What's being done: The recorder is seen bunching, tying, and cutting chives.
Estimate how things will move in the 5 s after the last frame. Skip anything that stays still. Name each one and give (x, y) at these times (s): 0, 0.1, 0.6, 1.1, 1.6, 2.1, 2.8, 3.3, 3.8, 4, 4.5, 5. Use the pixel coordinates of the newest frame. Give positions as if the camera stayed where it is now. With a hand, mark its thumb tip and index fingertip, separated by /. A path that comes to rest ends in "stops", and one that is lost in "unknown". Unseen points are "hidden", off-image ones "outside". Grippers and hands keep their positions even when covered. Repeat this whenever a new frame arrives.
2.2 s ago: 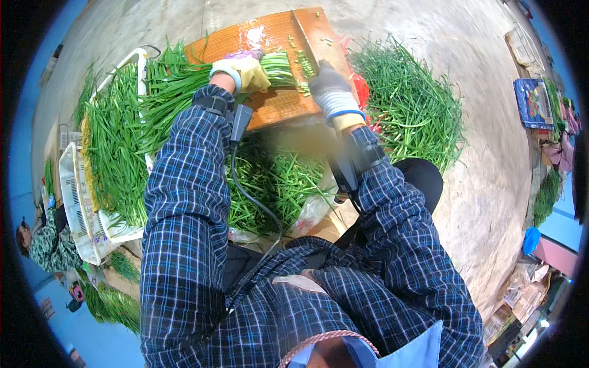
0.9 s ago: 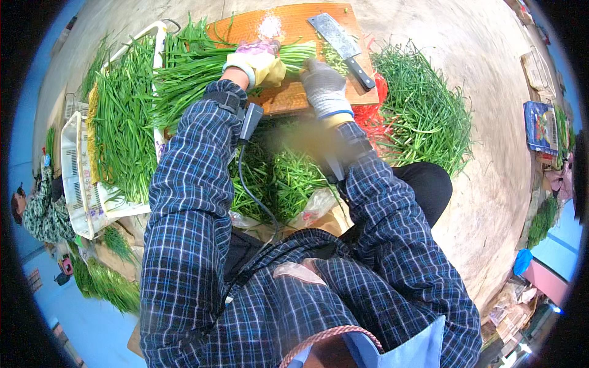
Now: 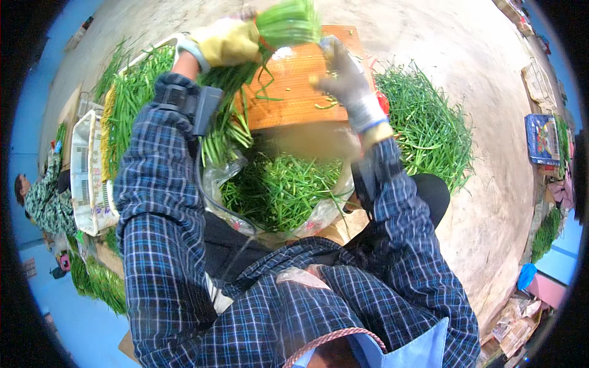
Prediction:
chive bundle tied with red string: (247, 61) (233, 50) (200, 51) (367, 40) outside (206, 107) (223, 118) (224, 121) (203, 122) (198, 129) (215, 132) (205, 137)
left hand: (254, 53)/(250, 45) (237, 27)/(242, 2) (152, 45)/(168, 29) outside outside (152, 96)/(164, 87) (177, 110)/(186, 87) (167, 113)/(177, 95) (155, 126)/(167, 98) (146, 137)/(166, 105) (168, 119)/(171, 106) (158, 131)/(165, 123)
right hand: (309, 81)/(328, 42) (267, 38)/outside (219, 91)/(237, 62) (413, 116)/(422, 89) (370, 120)/(369, 107) (462, 92)/(434, 65) (339, 112)/(328, 86) (298, 144)/(299, 128) (274, 171)/(267, 147) (254, 161)/(251, 138) (268, 137)/(265, 110) (294, 142)/(289, 119)

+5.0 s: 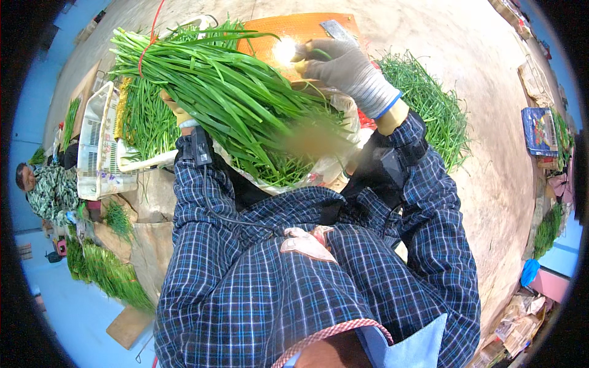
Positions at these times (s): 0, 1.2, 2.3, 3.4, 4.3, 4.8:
chive bundle tied with red string: (219, 90) (208, 59) (250, 31) (531, 208) (413, 304) hidden
small loose bunch of chives: (216, 37) (216, 37) (216, 37) (216, 37) (216, 37) (217, 67)
left hand: (178, 81)/(185, 75) (176, 52)/(177, 45) (218, 37)/(231, 17) (504, 74)/(512, 80) (398, 114)/(413, 89) (228, 80)/(215, 84)
right hand: (299, 63)/(296, 52) (405, 28)/(403, 23) (404, 51)/(416, 39) (532, 208)/(558, 156) (419, 289)/(427, 291) (410, 83)/(408, 71)

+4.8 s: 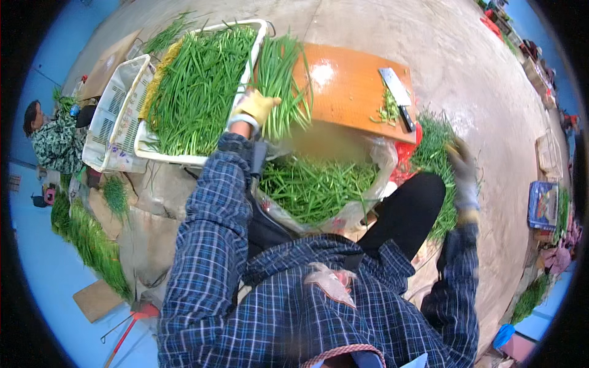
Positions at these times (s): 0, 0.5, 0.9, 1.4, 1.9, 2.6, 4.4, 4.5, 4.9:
small loose bunch of chives: (282, 85) (286, 81) (317, 85) (305, 86) (308, 91) (311, 94) (312, 82) stops
left hand: (284, 100)/(268, 98) (288, 100)/(288, 102) (306, 104)/(306, 103) (292, 96)/(295, 93) (298, 100)/(291, 103) (312, 105)/(296, 81) (330, 97)/(318, 81) (329, 100)/(316, 82) (323, 103)/(319, 84)
right hand: (454, 161)/(455, 147) (299, 118)/(309, 106) (347, 113)/(354, 109) (322, 109)/(337, 102) (327, 110)/(340, 96) (327, 171)/(329, 172) (336, 120)/(340, 120) (334, 121)/(337, 121) (332, 175)/(333, 170)

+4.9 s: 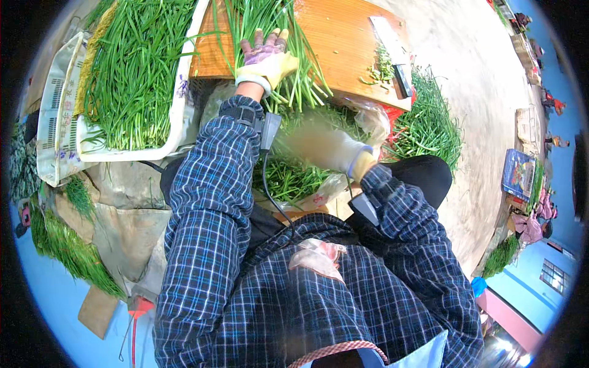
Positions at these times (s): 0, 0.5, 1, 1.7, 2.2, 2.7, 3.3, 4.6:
steel cleaver with black handle: (392, 51) (392, 51) (399, 46) (385, 51) (375, 57) (388, 38) (390, 48) (390, 48)
small loose bunch of chives: (274, 32) (269, 35) (275, 35) (245, 23) (241, 24) (289, 34) (284, 34) (297, 27)
pile of chive stem trimmings: (381, 67) (381, 67) (381, 67) (385, 66) hidden hidden (319, 140) (319, 140)
left hand: (291, 53)/(284, 29) (285, 55)/(277, 31) (278, 38)/(262, 36) (249, 53)/(216, 30) (240, 43)/(235, 46) (285, 51)/(257, 44) (258, 50)/(256, 54) (279, 14)/(276, 14)
right hand: (307, 141)/(306, 134) (298, 121)/(299, 119) (410, 72)/(412, 64) (399, 76)/(398, 65) (389, 84)/(388, 70) (390, 54)/(390, 43) (315, 4)/(319, 6) (321, 7)/(319, 15)

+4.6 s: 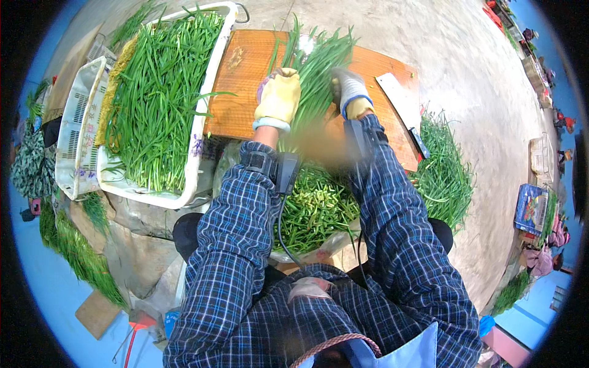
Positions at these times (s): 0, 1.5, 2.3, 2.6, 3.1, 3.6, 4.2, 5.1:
small loose bunch of chives: (311, 87) (292, 105) (312, 89) (312, 103) (296, 88) (303, 108) (322, 81) (340, 78)
single chive leaf: hidden (374, 72) (377, 78) (480, 124) hidden hidden hidden hidden
left hand: (294, 73)/(291, 73) (246, 104)/(245, 100) (307, 150)/(300, 144) (308, 120)/(298, 123) (282, 115)/(280, 114) (317, 116)/(308, 107) (158, 67)/(133, 65) (148, 87)/(144, 87)
right hand: (334, 65)/(333, 73) (335, 83)/(324, 82) (331, 130)/(326, 133) (457, 144)/(456, 148) (370, 111)/(370, 104) (338, 110)/(360, 89) (384, 119)/(408, 104) (387, 126)/(408, 112)

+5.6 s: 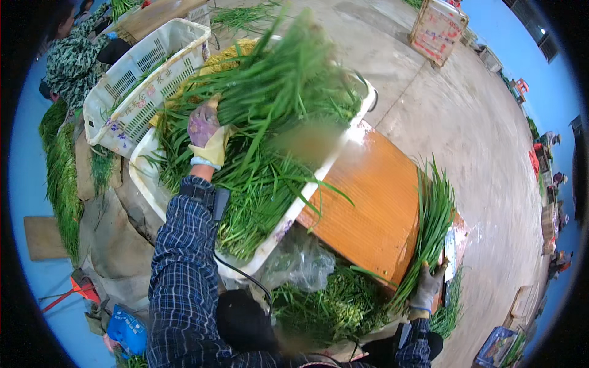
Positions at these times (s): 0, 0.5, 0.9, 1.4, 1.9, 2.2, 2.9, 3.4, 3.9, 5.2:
small loose bunch of chives: (430, 235) (364, 350) stops
large bunch of untrimmed chives: (276, 83) (283, 153) (269, 173) (276, 185) (270, 186) (333, 191) (366, 209) (368, 211) (366, 214) (374, 211)
thin wilted chive leaf: hidden hidden hidden hidden hidden hidden hidden hidden (427, 112) (453, 173)
left hand: (234, 123)/(219, 96) (237, 172)/(233, 142) (237, 217)/(245, 212) (257, 201)/(262, 189) (260, 203)/(264, 186) (308, 218)/(322, 198) (350, 231)/(363, 226) (344, 233)/(361, 225) (340, 238)/(356, 229) (379, 228)/(385, 209)
right hand: (425, 262)/(444, 256) (467, 239)/(481, 222) (308, 117)/(327, 107) (296, 152)/(323, 126) (269, 177)/(294, 162) (350, 206)/(368, 166) (371, 255)/(393, 241) (386, 125)/(391, 126) (424, 125)/(416, 123) (502, 117)/(485, 104)

